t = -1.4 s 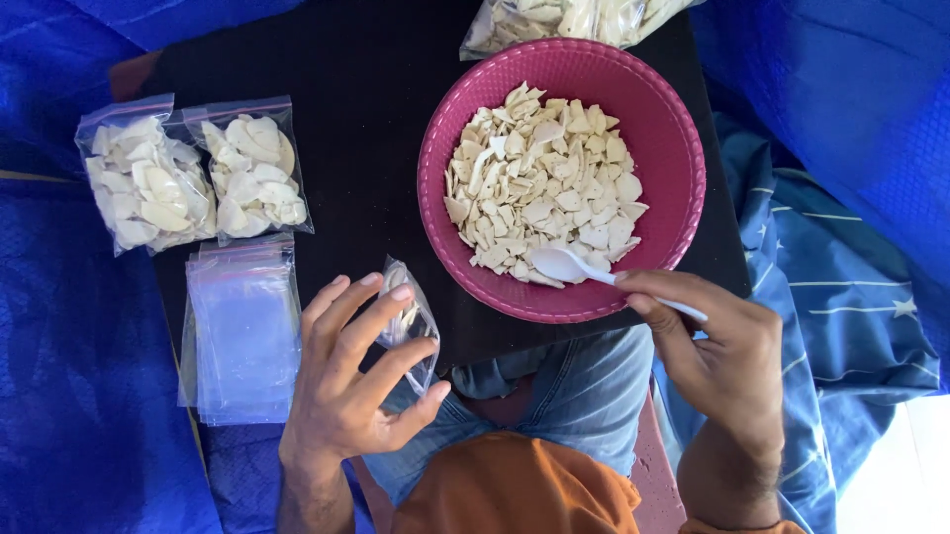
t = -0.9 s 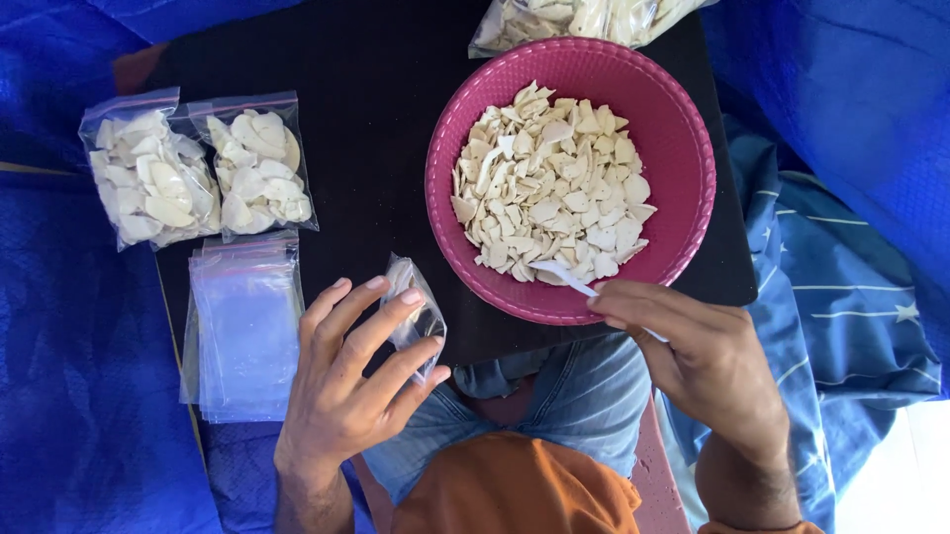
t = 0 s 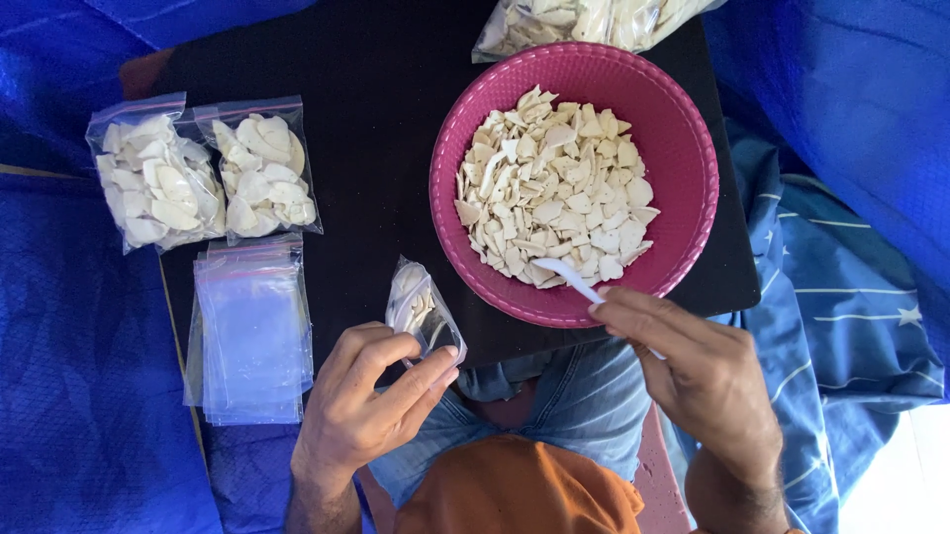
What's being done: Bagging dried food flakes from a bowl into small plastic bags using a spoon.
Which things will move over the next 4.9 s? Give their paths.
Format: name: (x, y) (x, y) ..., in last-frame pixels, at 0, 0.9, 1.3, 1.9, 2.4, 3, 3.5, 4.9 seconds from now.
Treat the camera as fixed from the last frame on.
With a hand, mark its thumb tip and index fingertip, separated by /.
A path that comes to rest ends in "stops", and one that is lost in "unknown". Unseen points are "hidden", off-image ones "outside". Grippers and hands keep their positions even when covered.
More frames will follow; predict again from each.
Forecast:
white plastic spoon: (589, 294) (591, 283) (553, 338) (494, 360) (633, 266) (580, 283) (593, 281) (509, 344)
small clear zip bag with a few flakes: (422, 310) (431, 301) (429, 307) (444, 339) (386, 330) (385, 317) (410, 307) (433, 319)
left hand: (445, 369)/(453, 351) (455, 352)/(468, 332) (470, 366)/(476, 354) (485, 418)/(491, 412) (396, 381)/(393, 375) (398, 363)/(401, 356) (425, 357)/(428, 343) (469, 371)/(467, 366)
right hand: (632, 340)/(606, 313) (646, 302)/(633, 283) (593, 364)/(588, 340) (512, 396)/(506, 371) (664, 291)/(673, 269) (634, 331)/(602, 308) (621, 304)/(621, 282) (528, 370)/(537, 342)

